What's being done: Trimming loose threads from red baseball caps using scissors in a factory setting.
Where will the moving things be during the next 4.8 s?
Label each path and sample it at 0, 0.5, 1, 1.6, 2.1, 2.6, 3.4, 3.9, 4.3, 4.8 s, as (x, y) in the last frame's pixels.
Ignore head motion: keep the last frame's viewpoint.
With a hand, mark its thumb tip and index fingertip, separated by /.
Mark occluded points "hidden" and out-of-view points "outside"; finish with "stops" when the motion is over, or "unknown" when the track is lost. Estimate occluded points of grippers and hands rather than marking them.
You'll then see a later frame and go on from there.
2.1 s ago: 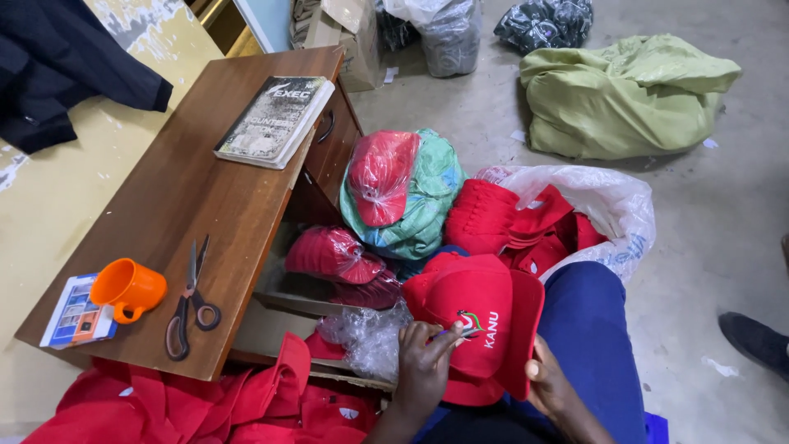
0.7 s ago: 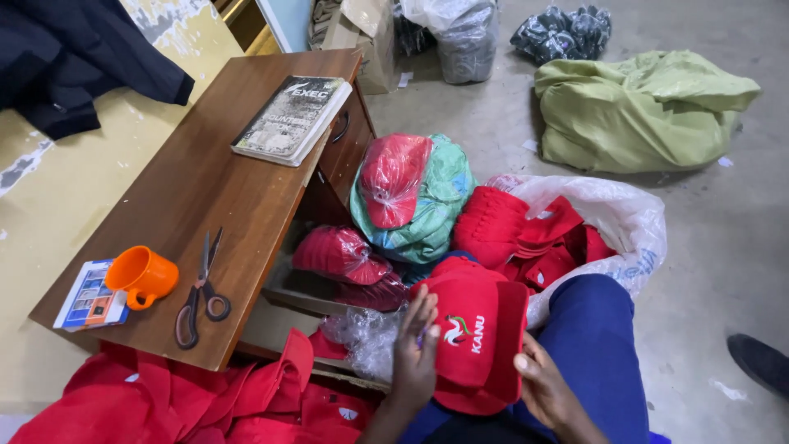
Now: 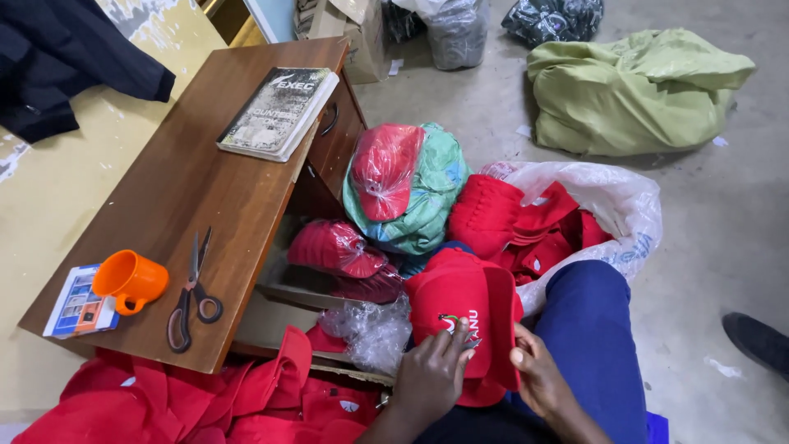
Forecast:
small purple thread snips: (466, 344) hidden hidden (431, 377) (399, 327) (302, 330) (354, 318) (399, 307) (412, 301) (429, 313)
red KANU baseball cap: (466, 321) (467, 320) (469, 321) (469, 321) (474, 314) (343, 298) (352, 338) stops
red KANU baseball cap: hidden hidden hidden hidden hidden (468, 327) (466, 315) (482, 319) (486, 318) (502, 322)
left hand: (471, 353)/(466, 320) (471, 348)/(467, 322) (469, 348)/(466, 321) (456, 384)/(478, 384) (403, 314)/(411, 300) (309, 317)/(311, 313) (429, 296)/(436, 282) (408, 299)/(407, 280) (421, 293)/(423, 283) (435, 306)/(434, 297)
right hand: (510, 354)/(483, 320) (511, 360)/(483, 321) (511, 357)/(484, 322) (519, 342)/(491, 307) (539, 342)/(515, 318) (504, 339)/(494, 328) (510, 376)/(490, 353) (531, 328)/(549, 275) (546, 350)/(541, 297) (553, 363)/(510, 319)

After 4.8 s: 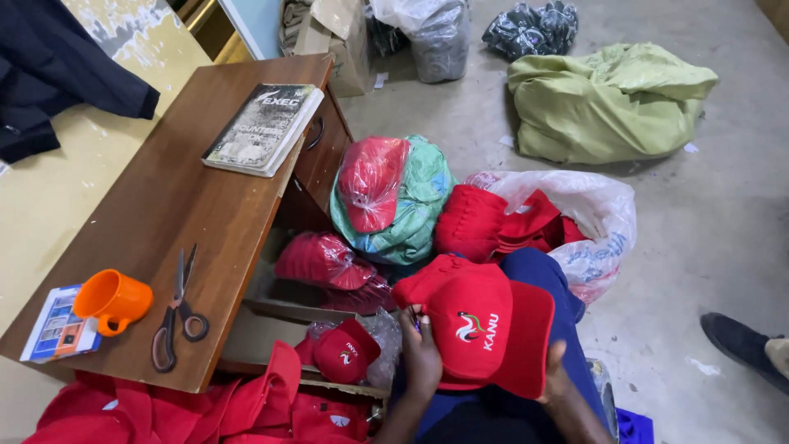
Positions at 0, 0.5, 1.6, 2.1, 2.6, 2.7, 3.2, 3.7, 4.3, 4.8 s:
small purple thread snips: (417, 323) (425, 348) (443, 344) (436, 335) (432, 336) (433, 338) (431, 332) (437, 341) (423, 336) (422, 334)
red KANU baseball cap: (488, 329) (477, 326) (470, 328) (466, 331) (464, 332) (464, 332) (466, 333) stops
left hand: (423, 316)/(421, 307) (438, 339)/(417, 313) (442, 352)/(442, 329) (429, 345)/(445, 327) (432, 342)/(442, 325) (434, 341)/(445, 327) (435, 344)/(441, 320) (431, 347)/(447, 331) (429, 343)/(434, 321) (424, 346)/(432, 320)
right hand: (537, 367)/(496, 325) (528, 339)/(496, 318) (507, 351)/(478, 312) (506, 349)/(475, 312) (503, 354)/(474, 314) (500, 356)/(474, 316) (511, 353)/(478, 317) (513, 353)/(478, 316) (515, 364)/(476, 326) (511, 364)/(476, 324)

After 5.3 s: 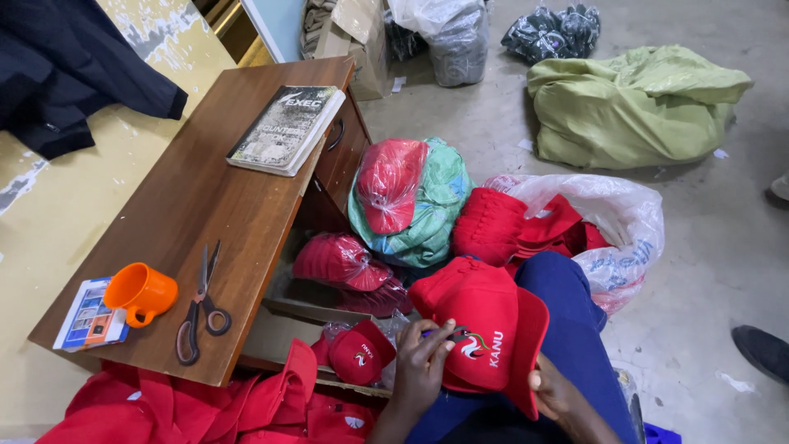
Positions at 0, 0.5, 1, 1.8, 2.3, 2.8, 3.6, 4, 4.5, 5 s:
small purple thread snips: (441, 333) (442, 335) (444, 338) (442, 335) (473, 357) (474, 360) (472, 360) (471, 357) (466, 363) (453, 357)
red KANU baseball cap: (488, 342) (488, 343) (489, 343) (485, 337) (483, 334) (482, 334) (484, 337) (484, 336) (477, 337) (472, 339)
left hand: (448, 341)/(452, 319) (445, 341)/(452, 323) (442, 342)/(452, 327) (445, 340)/(449, 318) (476, 369)/(481, 344) (478, 371)/(484, 346) (460, 373)/(481, 345) (472, 367)/(483, 343) (471, 368)/(479, 346) (458, 362)/(465, 344)
right hand: (532, 380)/(490, 335) (532, 382)/(496, 332) (532, 384)/(493, 332) (536, 368)/(499, 318) (525, 335)/(504, 307) (524, 333)/(502, 311) (526, 332)/(501, 312) (528, 329)/(499, 313) (517, 333)/(492, 308) (511, 341)/(483, 311)

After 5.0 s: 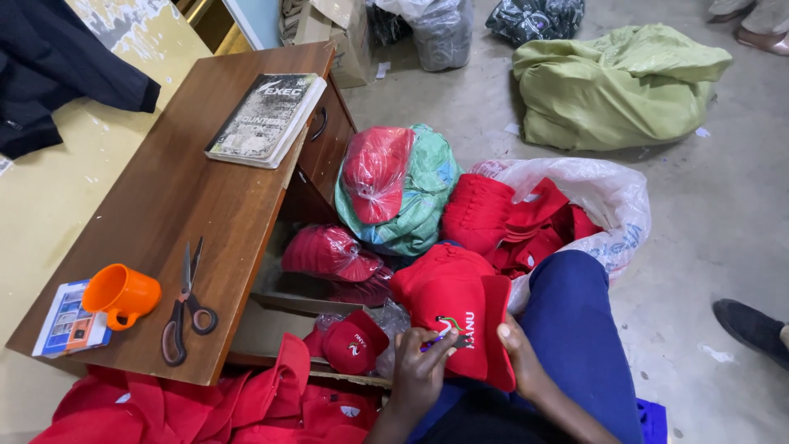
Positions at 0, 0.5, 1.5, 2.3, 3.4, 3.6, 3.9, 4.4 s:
left hand: (449, 348)/(456, 330) (447, 344)/(451, 322) (450, 340)/(452, 315) (443, 343)/(455, 321) (446, 335)/(454, 319) (454, 349)/(461, 326) stops
right hand: (501, 326)/(472, 297) (503, 332)/(479, 304) (494, 353)/(474, 314) (505, 350)/(479, 312) (504, 345)/(480, 309) (510, 332)/(483, 307) (507, 334)/(481, 311) (507, 336)/(483, 313)

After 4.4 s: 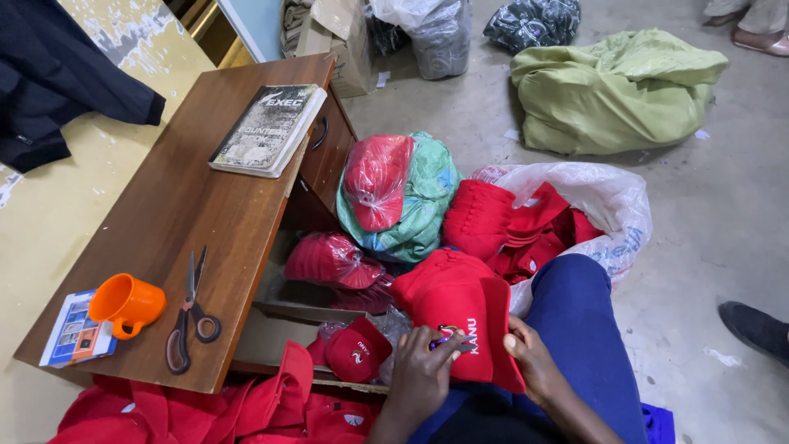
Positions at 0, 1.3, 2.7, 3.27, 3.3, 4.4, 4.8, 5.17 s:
small purple thread snips: (452, 344) (451, 347) (387, 326) (312, 339) (312, 339) (394, 337) (442, 335) (454, 366)
red KANU baseball cap: (466, 329) (466, 329) (464, 299) (349, 318) (351, 321) (369, 329) stops
red KANU baseball cap: hidden hidden hidden (452, 315) (452, 315) (459, 300) (449, 286) (478, 292)
left hand: (453, 354)/(464, 332) (453, 355)/(460, 333) (417, 322)/(411, 303) (321, 318)/(322, 323) (323, 318)/(324, 324) (408, 290)/(413, 273) (449, 317)/(451, 296) (472, 342)/(473, 319)
right hand: (507, 339)/(483, 317) (508, 334)/(482, 315) (531, 316)/(504, 298) (488, 332)/(488, 310) (487, 334)/(488, 311) (515, 320)/(506, 306) (504, 304)/(513, 282) (498, 326)/(483, 323)

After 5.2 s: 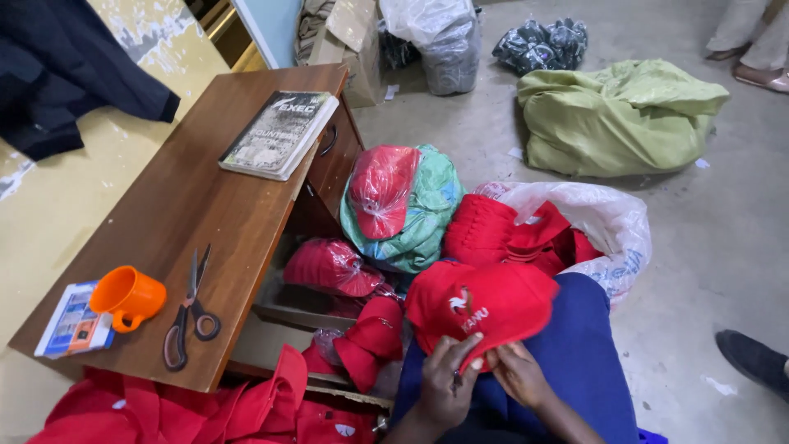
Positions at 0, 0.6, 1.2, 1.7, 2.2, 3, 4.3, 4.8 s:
small purple thread snips: (456, 380) (411, 359) (413, 339) (414, 324) (460, 333) (457, 333) (455, 330) (457, 340)
red KANU baseball cap: (481, 307) (473, 307) (467, 309) (467, 320) stops
left hand: (474, 356)/(477, 333) (430, 338)/(433, 337) (494, 370)/(479, 338) (423, 321)/(408, 297) (462, 345)/(460, 316) (456, 343)/(458, 319) (451, 340)/(457, 318) (458, 349)/(459, 326)
right hand: (499, 342)/(484, 338) (527, 303)/(542, 293) (483, 373)/(464, 337) (513, 321)/(484, 308) (497, 334)/(473, 310) (494, 337)/(470, 320) (495, 338)/(471, 316) (507, 316)/(476, 308)

